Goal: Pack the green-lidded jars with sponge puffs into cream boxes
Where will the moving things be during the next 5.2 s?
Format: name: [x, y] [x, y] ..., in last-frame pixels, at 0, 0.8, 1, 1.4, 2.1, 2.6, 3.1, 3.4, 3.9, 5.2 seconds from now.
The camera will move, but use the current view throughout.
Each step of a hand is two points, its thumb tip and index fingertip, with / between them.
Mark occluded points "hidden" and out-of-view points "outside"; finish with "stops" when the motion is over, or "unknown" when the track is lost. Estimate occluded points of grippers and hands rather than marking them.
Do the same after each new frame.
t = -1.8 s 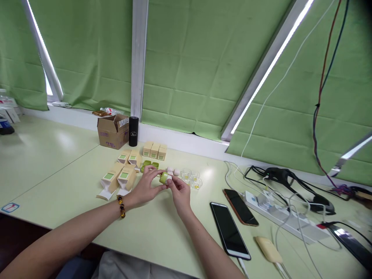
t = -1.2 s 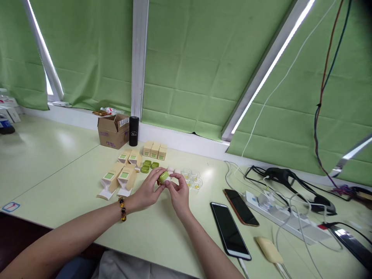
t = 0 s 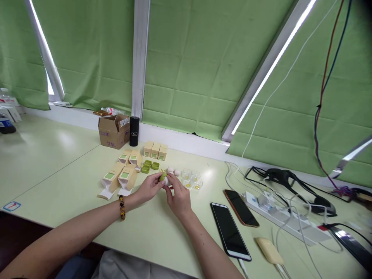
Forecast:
green jar lid: [163, 177] [163, 177] [162, 178] [162, 180] [162, 180] [168, 182] [168, 180] [167, 183] [160, 172] [155, 168]
white sponge puff: [166, 181] [166, 180] [164, 181] [164, 180] [164, 180] [164, 178] [170, 174] [168, 174] [164, 173] [160, 168]
clear plastic jar: [187, 184] [187, 184] [187, 184] [187, 184] [187, 184] [187, 184] [186, 183] [186, 182] [185, 182] [179, 179]
left hand: [169, 180]/[170, 179] [169, 183]/[170, 179] [172, 186]/[169, 180] [169, 182]/[167, 183] [169, 181]/[169, 183] [163, 174]/[167, 186] [162, 187]/[169, 171] [165, 190]/[172, 176] [163, 177]/[160, 167] [159, 172]/[156, 164]
right hand: [167, 186]/[165, 175] [168, 186]/[167, 174] [167, 187]/[166, 173] [166, 186]/[165, 173] [166, 186]/[165, 174] [166, 186]/[168, 176] [166, 182]/[175, 169] [167, 180]/[173, 170] [187, 181]/[185, 183] [186, 176]/[177, 174]

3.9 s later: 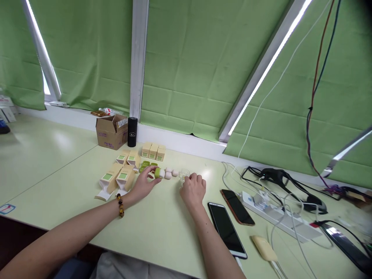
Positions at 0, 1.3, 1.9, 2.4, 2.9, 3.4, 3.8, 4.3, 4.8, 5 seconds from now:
green jar lid: [158, 173] [152, 168] [152, 167] [158, 172] [160, 176] [161, 177] [161, 178] [161, 179] [167, 178] [168, 178]
white sponge puff: [162, 174] [158, 169] [157, 168] [162, 175] [164, 177] [165, 179] [165, 180] [166, 181] hidden hidden
clear plastic jar: [183, 182] [177, 180] [171, 179] [167, 181] [168, 181] [167, 182] [167, 182] [167, 182] [169, 178] [168, 179]
left hand: [160, 178]/[158, 168] [157, 172]/[154, 164] [156, 172]/[154, 163] [160, 178]/[161, 166] [163, 182]/[164, 169] [162, 183]/[165, 171] [162, 183]/[166, 171] [162, 183]/[166, 172] [159, 180]/[159, 168] [164, 187]/[164, 174]
right hand: [185, 181]/[182, 183] [183, 176]/[174, 174] [168, 180]/[172, 172] [163, 184]/[168, 174] [162, 184]/[169, 176] [161, 184]/[168, 176] [162, 184]/[167, 177] [161, 185]/[167, 177] [165, 182]/[173, 175] [163, 183]/[173, 176]

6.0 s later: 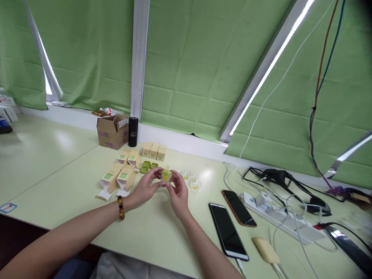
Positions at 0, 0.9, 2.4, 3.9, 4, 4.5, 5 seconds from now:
green jar lid: [166, 175] [168, 174] [160, 183] [160, 184] [160, 184] hidden hidden
clear plastic jar: [166, 177] [168, 178] [160, 187] [159, 189] [159, 189] hidden hidden
cream box with green label: [126, 177] [126, 177] [126, 177] [153, 163] [159, 165] [172, 172] [165, 171]
left hand: [164, 181]/[163, 170] [160, 182]/[164, 172] [161, 188]/[162, 177] [156, 171]/[154, 163] [160, 175]/[159, 166] [161, 176]/[159, 167] [164, 183]/[164, 167]
right hand: [167, 182]/[171, 171] [173, 179]/[175, 171] [169, 181]/[171, 180] [172, 181]/[173, 175] [169, 185]/[170, 174] [174, 186]/[170, 175] [171, 182]/[180, 169]

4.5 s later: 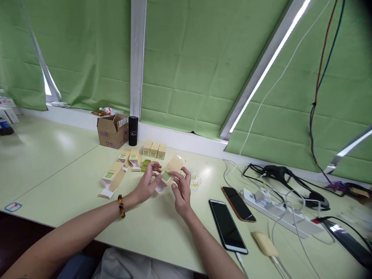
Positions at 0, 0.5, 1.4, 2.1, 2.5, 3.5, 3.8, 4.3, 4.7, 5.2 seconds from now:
cream box with green label: [172, 170] [166, 169] [164, 183] [162, 166] [165, 167] [165, 170] [165, 171] [168, 173] [165, 171] [165, 169]
left hand: [162, 174]/[160, 166] [165, 181]/[164, 165] [160, 194]/[162, 188] [159, 174]/[157, 163] [160, 173]/[158, 162] [161, 175]/[164, 169] [163, 177]/[165, 170] [164, 188]/[166, 165] [163, 180]/[164, 167] [161, 177]/[161, 168]
right hand: [174, 184]/[170, 173] [172, 180]/[180, 167] [169, 188]/[176, 175] [167, 186]/[172, 171] [166, 185]/[167, 172] [169, 180]/[170, 171] [170, 178]/[170, 171] [173, 176]/[173, 169] [170, 178]/[170, 170] [168, 182]/[168, 171]

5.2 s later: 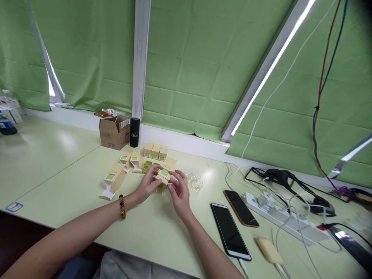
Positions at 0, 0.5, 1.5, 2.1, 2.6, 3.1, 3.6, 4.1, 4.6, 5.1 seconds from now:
green jar lid: [162, 188] [162, 188] [162, 188] [162, 188] [162, 188] [161, 185] [167, 185] [172, 183] [173, 183] [178, 174]
clear plastic jar: [161, 191] [161, 191] [161, 191] [161, 191] [161, 191] [161, 189] [167, 189] [172, 187] [172, 187] [175, 176]
cream box with green label: [166, 171] [166, 170] [167, 169] [169, 162] [162, 161] [154, 162] [157, 170] [162, 181] stops
left hand: [163, 179]/[162, 170] [162, 178]/[162, 170] [164, 179]/[163, 173] [164, 180]/[165, 167] [158, 170]/[157, 163] [155, 169]/[149, 161] [156, 177]/[154, 167] [161, 182]/[158, 170] [160, 176]/[162, 170] [156, 177]/[162, 169]
right hand: [170, 184]/[170, 173] [167, 185]/[170, 173] [170, 182]/[170, 173] [169, 184]/[171, 171] [161, 198]/[156, 185] [168, 190]/[165, 182] [170, 191]/[169, 178] [175, 189]/[174, 178] [175, 189]/[174, 177] [178, 178]/[181, 172]

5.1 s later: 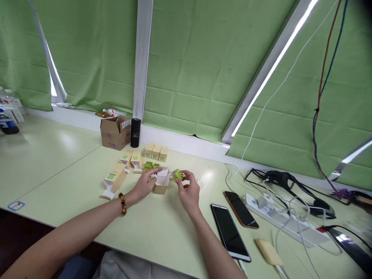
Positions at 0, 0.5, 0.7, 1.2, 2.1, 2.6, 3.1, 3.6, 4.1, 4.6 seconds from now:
green jar lid: [178, 174] [171, 178] [170, 180] [165, 184] [164, 187] [164, 188] hidden hidden hidden hidden
clear plastic jar: [176, 177] [168, 180] [167, 182] [164, 187] hidden hidden hidden hidden hidden hidden
cream box with green label: [162, 183] [163, 188] [162, 189] [162, 191] [163, 190] [164, 191] [164, 190] [164, 190] [163, 191] [163, 193]
left hand: [156, 178]/[162, 169] [157, 181]/[165, 172] [156, 182]/[164, 171] [156, 183]/[165, 173] [157, 182]/[165, 174] [162, 180]/[164, 174] [163, 183]/[162, 174] [162, 184]/[164, 179] [159, 183]/[163, 182] [160, 187]/[162, 186]
right hand: [178, 178]/[181, 173] [171, 183]/[174, 174] [170, 185]/[172, 175] [167, 189]/[166, 183] [168, 184]/[164, 185] [174, 183]/[175, 175] [169, 183]/[174, 175] [170, 185]/[171, 176] [170, 187]/[168, 186] [169, 189]/[168, 188]

